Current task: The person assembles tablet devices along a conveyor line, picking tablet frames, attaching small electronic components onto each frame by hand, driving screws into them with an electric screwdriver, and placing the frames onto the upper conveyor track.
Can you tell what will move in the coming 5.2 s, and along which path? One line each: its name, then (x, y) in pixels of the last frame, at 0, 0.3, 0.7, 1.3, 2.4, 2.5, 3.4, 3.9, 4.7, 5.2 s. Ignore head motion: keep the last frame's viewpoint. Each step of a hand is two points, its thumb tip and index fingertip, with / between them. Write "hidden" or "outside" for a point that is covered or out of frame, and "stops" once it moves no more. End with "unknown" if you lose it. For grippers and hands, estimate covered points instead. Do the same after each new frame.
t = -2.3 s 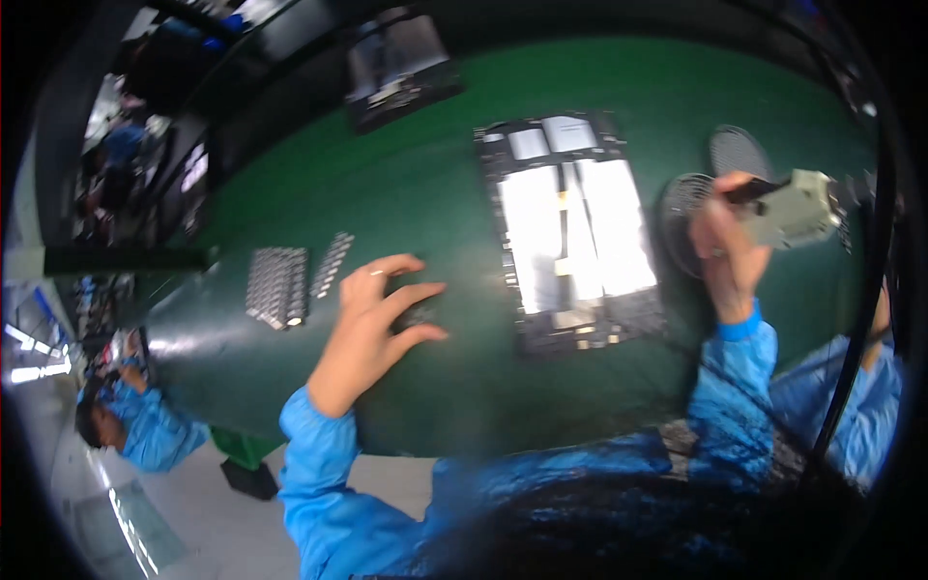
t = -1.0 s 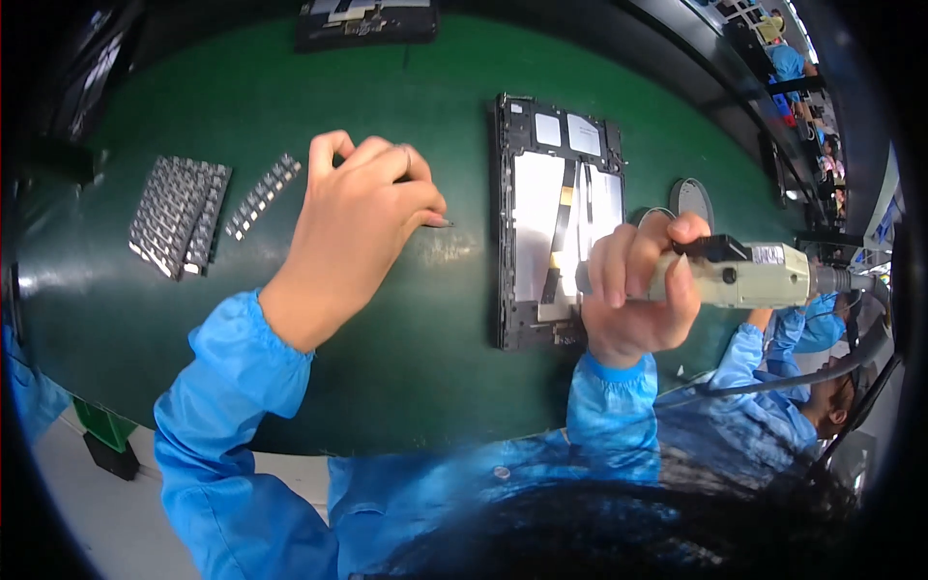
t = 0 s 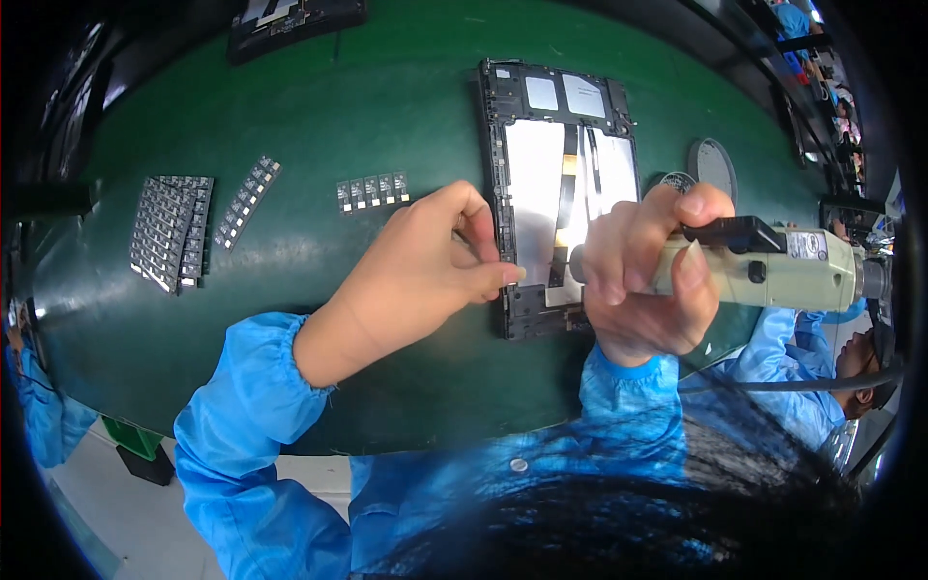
pale green electric screwdriver: (768, 268) (728, 256) (713, 248) (709, 247) (798, 266) (791, 257) (774, 233) (744, 304) (671, 307) (677, 314)
tiny circuit board: (510, 275) (516, 272) (516, 268) (518, 268) (484, 271) (485, 274) (486, 272) (495, 274) hidden hidden
left hand: (512, 272)/(483, 243) (506, 284)/(482, 251) (511, 283)/(486, 250) (521, 280)/(489, 245) (484, 287)/(463, 250) (481, 286)/(463, 248) (482, 284)/(460, 250) (494, 270)/(470, 248) (493, 263)/(479, 247) (498, 265)/(484, 247)
right hand: (695, 262)/(681, 197) (608, 228)/(618, 180) (600, 226)/(614, 179) (554, 216)/(593, 193) (746, 224)/(763, 205) (735, 212)/(752, 194) (703, 199)/(720, 187) (651, 272)/(711, 218) (564, 289)/(610, 228) (539, 269)/(587, 251)

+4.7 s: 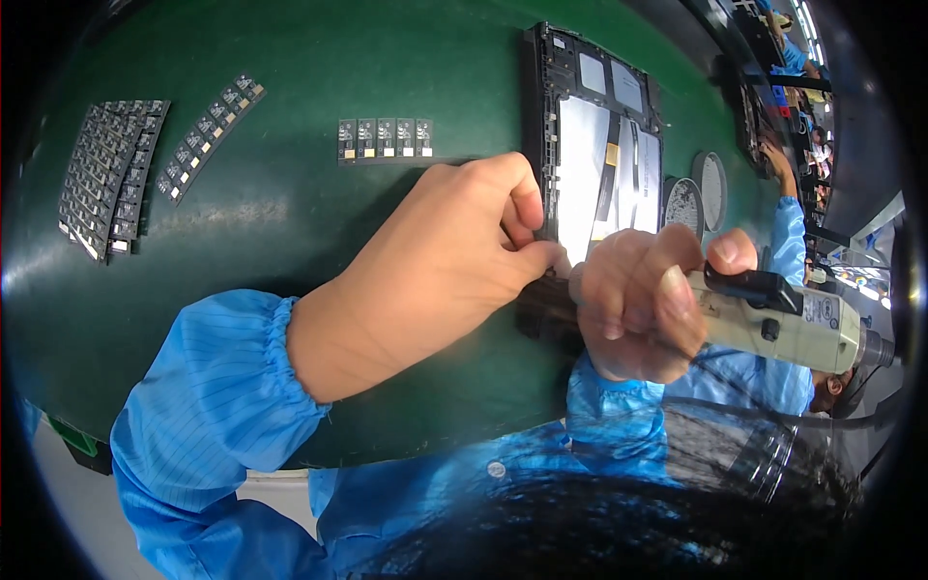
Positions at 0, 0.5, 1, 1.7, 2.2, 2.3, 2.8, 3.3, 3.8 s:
pale green electric screwdriver: (776, 322) (771, 327) (740, 295) (808, 290) (804, 293) (806, 292) (803, 302) (783, 293) (780, 278)
black tablet frame with silver panel: (599, 177) (599, 177) (599, 177) (599, 177) (657, 120) (669, 58) outside stops
black tablet frame with silver panel: (751, 123) (751, 123) (751, 123) (751, 123) (751, 123) (751, 123) (751, 123) (797, 108) (818, 114)
left hand: (543, 251)/(527, 230) (545, 253)/(531, 230) (673, 363)/(714, 294) unknown
right hand: (680, 295)/(708, 236) (631, 267)/(688, 256) (615, 274)/(657, 238) (776, 260)/(787, 231) (779, 260)/(782, 236) (785, 265)/(787, 238) (786, 270)/(788, 239) (760, 257)/(763, 242) (758, 240)/(764, 229)

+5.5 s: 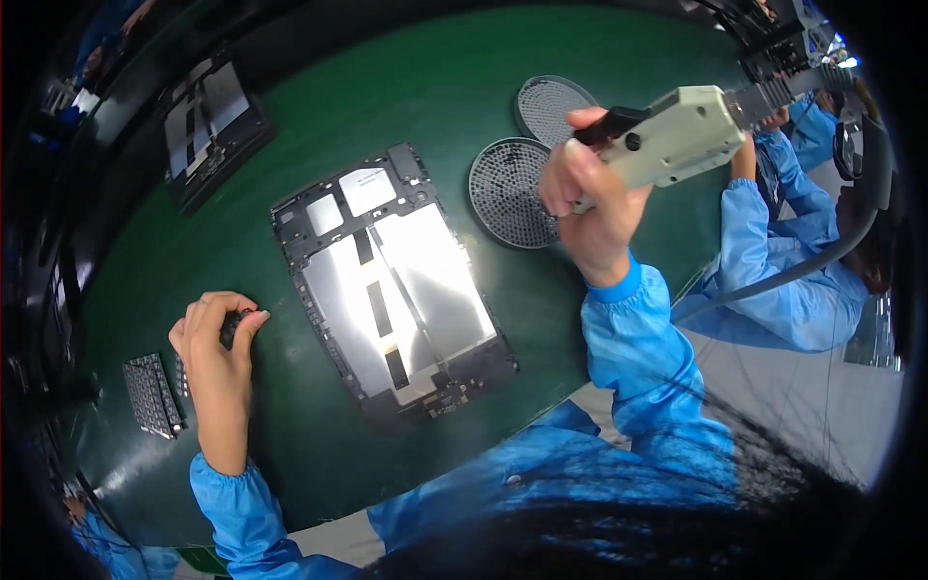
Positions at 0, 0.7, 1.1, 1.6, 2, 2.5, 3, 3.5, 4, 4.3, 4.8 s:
pale green electric screwdriver: (670, 141) (637, 126) (626, 130) (605, 197) (420, 372) (343, 354) (343, 352) (358, 360) (461, 300) (669, 160) (646, 136)
tiny circuit board: hidden (275, 343) (279, 359) (344, 389) (341, 388) (347, 390) (346, 389) (344, 387) (341, 386) (340, 385) (342, 392)
left hand: (256, 316)/(242, 313) (275, 351)/(260, 332) (273, 365)/(260, 347) (340, 401)/(333, 387) (341, 397)/(333, 383) (346, 392)/(322, 367) (347, 393)/(323, 365) (344, 395)/(320, 370) (342, 392)/(317, 366) (345, 396)/(318, 370) (343, 402)/(316, 373)
right hand: (572, 148)/(571, 115) (542, 146)/(541, 113) (524, 157)/(525, 130) (543, 197)/(495, 135) (401, 350)/(325, 285) (288, 378)/(284, 332) (296, 379)/(289, 336) (298, 378)/(275, 366) (311, 364)/(301, 307) (563, 160)/(581, 119) (545, 146)/(558, 110)

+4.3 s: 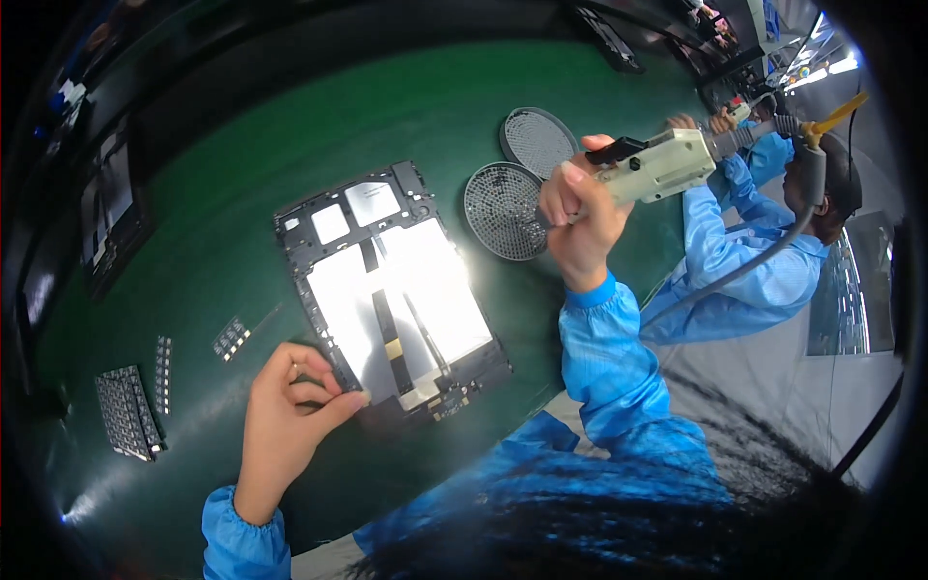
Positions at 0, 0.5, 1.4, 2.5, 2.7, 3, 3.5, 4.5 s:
pale green electric screwdriver: (657, 170) (635, 152) (661, 187) (402, 403) (410, 406) (442, 392) (462, 382) (516, 246)
black tablet frame with silver panel: (392, 297) (392, 297) (392, 297) (392, 297) (392, 297) (392, 297) (392, 297) (255, 92)
left hand: (358, 400)/(328, 374) (355, 408)/(324, 378) (359, 396)/(336, 378) (350, 380)/(338, 371) (354, 382)/(336, 371) (355, 381)/(337, 371) (362, 366)/(345, 357) (273, 167)/(256, 133)
right hand: (574, 169)/(587, 137) (552, 159)/(562, 130) (570, 180)/(580, 136) (352, 401)/(348, 362) (354, 403)/(354, 362) (352, 393)/(362, 361) (348, 422)/(346, 397) (439, 344)/(393, 273)

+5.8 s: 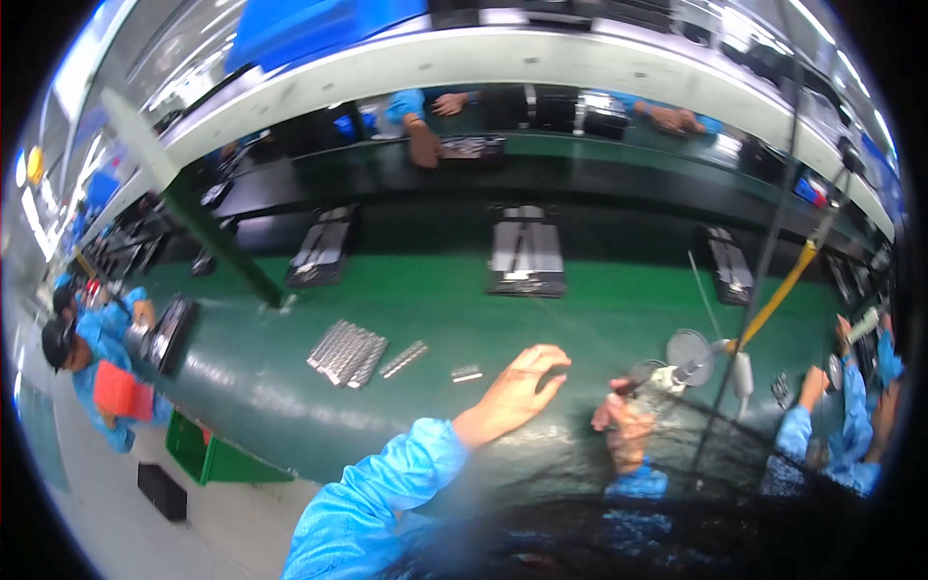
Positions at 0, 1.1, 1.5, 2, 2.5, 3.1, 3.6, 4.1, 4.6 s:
pale green electric screwdriver: (660, 381) (703, 389) (718, 392) (702, 395) (710, 399) (719, 387) (708, 379) (704, 376) (695, 388)
black tablet frame with silver panel and loose cable: (728, 264) (704, 243) (618, 288) (551, 389) stops
short strip of small circuit boards: (465, 374) (465, 374) (465, 374) (465, 374) (453, 377) (437, 372) stops
tiny circuit board: hidden hidden hidden hidden hidden hidden (465, 400) (483, 416) (505, 424)
left hand: (561, 379)/(564, 363) (703, 261)/(679, 247) (592, 311)/(578, 299) (484, 428)/(474, 400) (462, 383)/(456, 363) (450, 375)/(447, 368) (459, 400)/(460, 392) (474, 421)/(480, 409) (501, 426)/(504, 417)
right hand: (608, 398)/(612, 385) (625, 383)/(631, 369) (658, 390)/(663, 379) (661, 383)/(667, 371) (668, 386)/(673, 369) (677, 380)/(683, 361) (667, 371)/(671, 357) (666, 372)/(667, 370) (672, 386)/(667, 355)

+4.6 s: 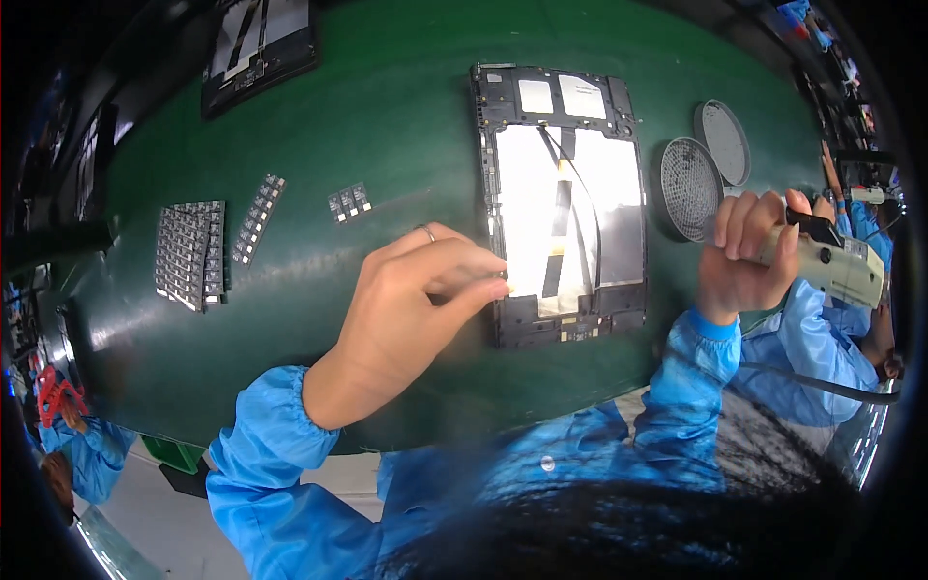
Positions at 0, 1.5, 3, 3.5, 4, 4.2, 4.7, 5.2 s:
pale green electric screwdriver: (834, 264) (771, 277) (683, 233) (662, 221) (818, 237) (815, 222) (804, 209) (807, 213)
tiny circuit board: (502, 280) (503, 281) hidden hidden (478, 279) (476, 285) (477, 288) (490, 285)
left hand: (495, 285)/(496, 265) (497, 279)/(481, 248) (499, 282)/(476, 251) (494, 284)/(477, 248) (474, 292)/(458, 253) (468, 296)/(457, 255) (469, 297)/(454, 255) (487, 291)/(468, 259)
right hand: (795, 238)/(790, 180) (685, 272)/(664, 185) (493, 228)/(526, 199) (475, 239)/(511, 182) (759, 195)/(775, 176) (750, 182)/(765, 164) (736, 173)/(750, 153) (738, 181)/(751, 155)

